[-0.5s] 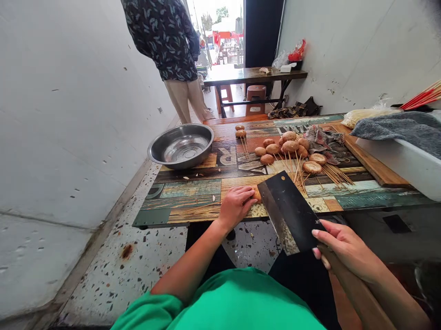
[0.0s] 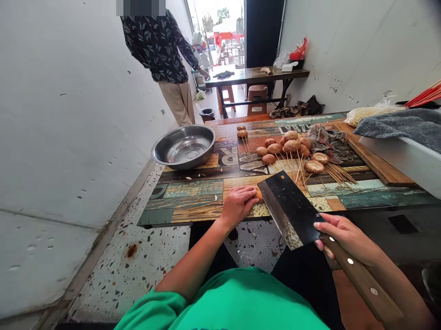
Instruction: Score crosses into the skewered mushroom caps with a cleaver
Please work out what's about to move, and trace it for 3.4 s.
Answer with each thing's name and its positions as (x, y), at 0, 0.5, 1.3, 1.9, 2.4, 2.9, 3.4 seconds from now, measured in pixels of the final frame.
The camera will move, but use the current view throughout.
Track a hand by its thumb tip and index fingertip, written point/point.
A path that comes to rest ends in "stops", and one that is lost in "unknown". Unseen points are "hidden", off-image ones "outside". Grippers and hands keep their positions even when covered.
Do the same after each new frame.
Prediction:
black cleaver with wooden handle: (294, 214) (285, 213) (272, 219) (271, 218) (281, 207) (298, 213) (297, 214)
right hand: (309, 224)/(319, 229) (311, 244)/(302, 237) (310, 258)/(293, 237) (299, 251)/(286, 233) (311, 236)/(304, 232) (315, 228)/(318, 230) (315, 227)/(319, 229)

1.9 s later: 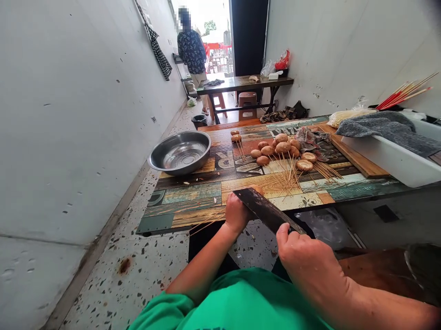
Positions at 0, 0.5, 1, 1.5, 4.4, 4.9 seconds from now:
black cleaver with wooden handle: (269, 214) (277, 202) (293, 207) (292, 208) hidden hidden
left hand: (249, 199)/(250, 196) (258, 199)/(256, 194) (258, 200)/(256, 193) (258, 200)/(256, 192) (246, 207)/(247, 191) (236, 224)/(229, 201)
right hand: (296, 240)/(283, 226) (305, 226)/(299, 223) (308, 218)/(312, 221) (308, 217)/(312, 220) unknown

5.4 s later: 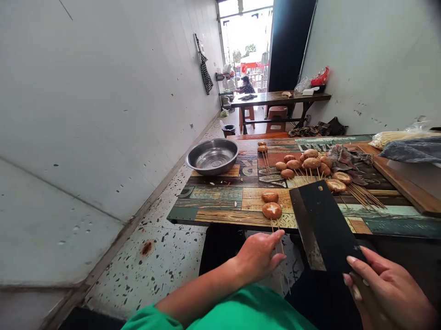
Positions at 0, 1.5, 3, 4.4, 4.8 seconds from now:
black cleaver with wooden handle: (325, 231) (300, 212) (312, 221) (274, 231) (272, 231)
double skewer with two mushroom caps: (271, 204) (270, 204) (269, 202) (240, 201) (241, 201)
left hand: (284, 258)/(283, 231) (267, 199)/(269, 195) (259, 206)/(266, 189) (237, 212)/(236, 202) (239, 213)/(238, 205)
right hand: (343, 250)/(347, 262) (313, 222)/(324, 225) (333, 247)/(342, 266) (286, 242)/(293, 253) (284, 242)/(292, 253)

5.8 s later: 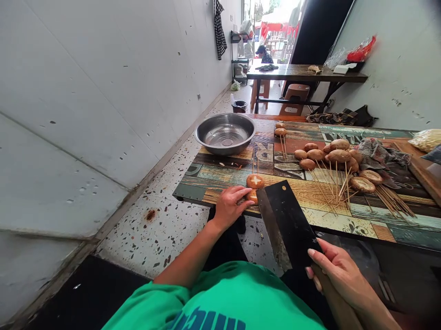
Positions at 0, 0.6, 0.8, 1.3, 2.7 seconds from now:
black cleaver with wooden handle: (289, 229) (289, 231) (287, 227) (288, 227) (312, 233)
left hand: (253, 202)/(251, 191) (254, 203)/(253, 193) (254, 202)/(254, 193) (255, 202)/(255, 193) (251, 183)/(249, 192)
right hand: (305, 246)/(308, 256) (305, 248)/(307, 258) (302, 245)/(306, 254) (303, 242)/(305, 251) (331, 256)/(328, 265)

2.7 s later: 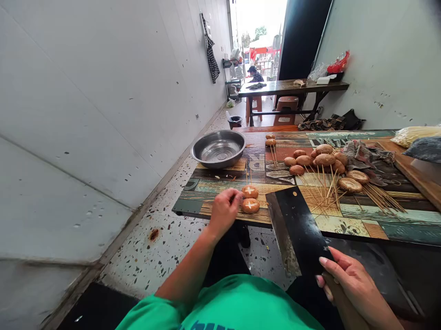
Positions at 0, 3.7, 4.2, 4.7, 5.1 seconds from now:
double skewer with two mushroom caps: (325, 156) (325, 156) (323, 148) (265, 185) (262, 189)
left hand: (240, 191)/(240, 200) (299, 147)/(293, 142) (338, 156)/(326, 143) (273, 193)/(269, 173) (261, 196)/(260, 189)

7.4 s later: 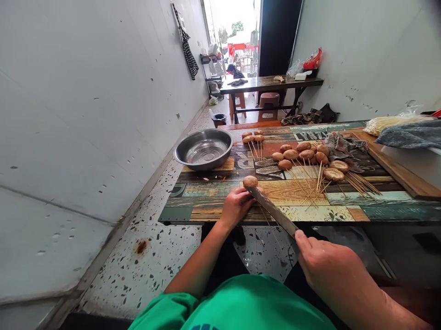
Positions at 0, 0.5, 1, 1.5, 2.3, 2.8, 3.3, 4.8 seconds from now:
black cleaver with wooden handle: (277, 215) (272, 216) (272, 217) (271, 216) (280, 207) (296, 215) (293, 213) (285, 197)
left hand: (254, 199)/(257, 196) (252, 198)/(254, 197) (250, 199)/(253, 199) (250, 199)/(254, 197) (255, 199)/(255, 195) (256, 195)/(257, 191) (256, 195)/(257, 191) (247, 181)/(249, 181)
right hand: (309, 248)/(297, 235) (315, 254)/(296, 237) (311, 255)/(294, 239) (307, 252)/(291, 236) (307, 236)/(300, 234) (313, 234)/(319, 237) (312, 229)/(316, 232) (299, 211)/(304, 215)

